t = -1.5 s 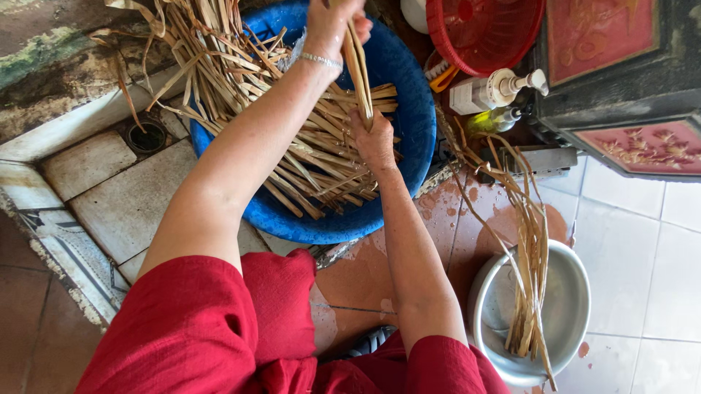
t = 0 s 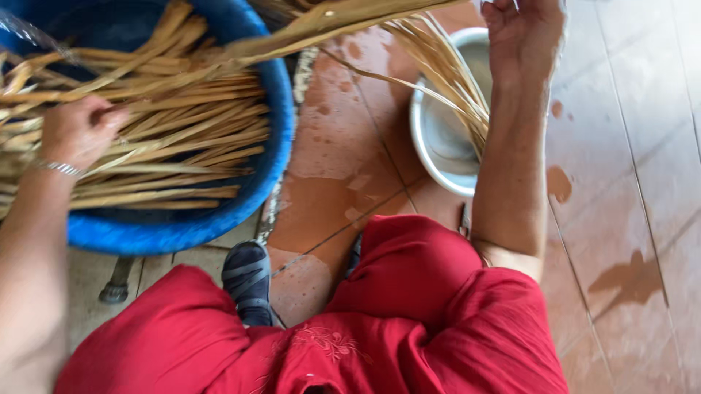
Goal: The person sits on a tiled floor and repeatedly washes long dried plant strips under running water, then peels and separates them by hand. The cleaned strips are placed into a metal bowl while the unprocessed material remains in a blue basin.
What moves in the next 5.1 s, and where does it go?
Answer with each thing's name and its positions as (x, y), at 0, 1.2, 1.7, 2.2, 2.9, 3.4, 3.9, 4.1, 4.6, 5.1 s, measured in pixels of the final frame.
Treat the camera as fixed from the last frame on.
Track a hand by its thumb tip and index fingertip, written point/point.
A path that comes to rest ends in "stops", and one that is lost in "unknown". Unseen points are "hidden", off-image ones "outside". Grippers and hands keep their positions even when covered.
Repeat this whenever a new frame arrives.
bunch of dried plant strips: (312, 30) (449, 82) (439, 82) (444, 65) hidden hidden hidden hidden hidden hidden
bunch of dried plant strips: hidden hidden hidden (154, 129) (127, 53) (160, 73) (145, 60) (143, 66) (121, 62) (101, 50)
left hand: (134, 111)/(118, 119) (145, 132)/(132, 134) unknown
right hand: outside (515, 123)/(484, 147) (509, 143)/(534, 146) (512, 104)/(535, 95) (148, 59)/(171, 48) (120, 53)/(125, 56) (117, 42)/(126, 47) (114, 40)/(130, 51) (116, 38)/(145, 33) outside

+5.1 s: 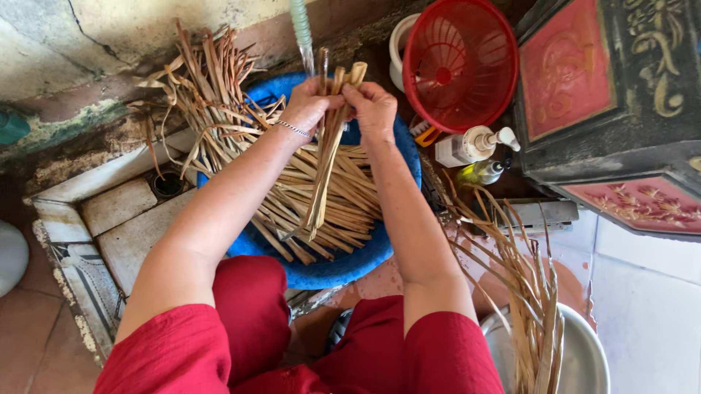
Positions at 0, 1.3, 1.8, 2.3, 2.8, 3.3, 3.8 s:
bunch of dried plant strips: (331, 142) (320, 150) (293, 162) (308, 170) (301, 154) (304, 157) (316, 168)
left hand: (343, 95)/(341, 86) (335, 109)/(339, 106) (313, 76)/(320, 106) (320, 83)/(333, 102) (316, 81)/(323, 90) (311, 86)/(322, 95) (321, 92)/(327, 97)
right hand: (343, 76)/(343, 82) (313, 47)/(303, 60) (312, 63)/(326, 37) (322, 50)/(314, 67) (316, 62)/(302, 69) (330, 67)/(323, 69) (320, 85)/(321, 86)

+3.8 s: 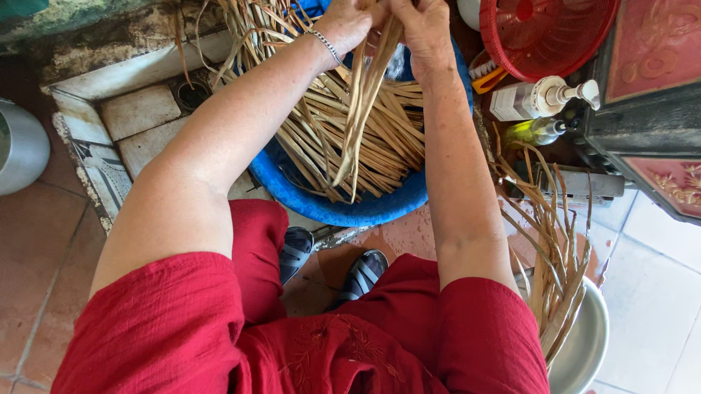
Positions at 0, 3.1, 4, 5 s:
bunch of dried plant strips: (364, 98) (480, 154) (526, 299) (546, 282)
left hand: (386, 6)/(390, 15) (372, 105)/(369, 96) (362, 90)/(364, 85) (340, 106)/(370, 90)
right hand: outside outside outside (599, 318)/(603, 319)

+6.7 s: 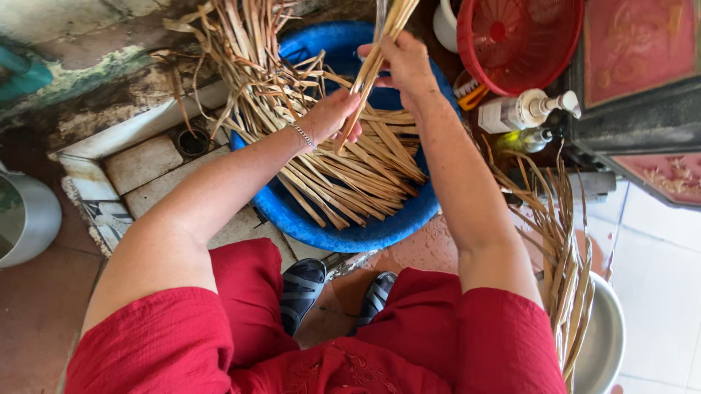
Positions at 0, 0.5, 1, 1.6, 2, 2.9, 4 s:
thin bunch of dried plant strips: (370, 68) (367, 97) (363, 67) (349, 94) (336, 88) (405, 55) (503, 60)
left hand: (356, 92)/(359, 110) (375, 101)/(375, 117) (359, 72)/(364, 84) (360, 46)/(367, 57) (360, 43)/(366, 59) (387, 71)/(381, 96) (367, 45)/(362, 46)
right hand: (381, 35)/(373, 36) (387, 12)/(368, 23) (365, 21)/(368, 3) (362, 25)/(347, 29) (360, 11)/(344, 14) outside (667, 38)/(658, 25)

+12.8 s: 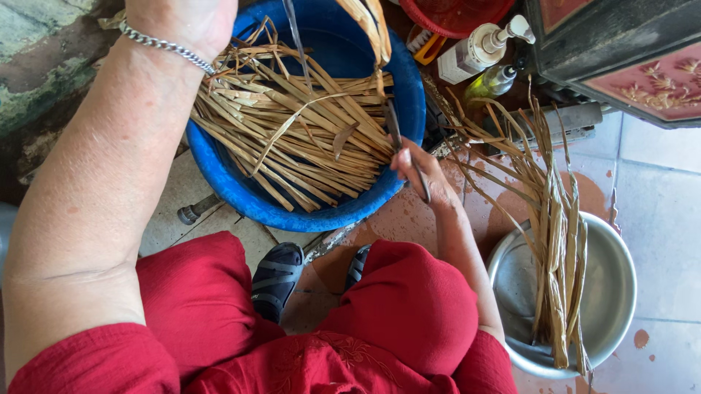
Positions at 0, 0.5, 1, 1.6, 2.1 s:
thin bunch of dried plant strips: hidden (275, 40) (338, 93) (418, 161) (529, 236)
metal scissors: (404, 151) (393, 172) (434, 209) (451, 213) (451, 213)
right hand: (399, 151)/(391, 138) (391, 171)/(397, 161) (426, 218)/(446, 201) (433, 168)/(425, 152) (580, 314)/(569, 305)

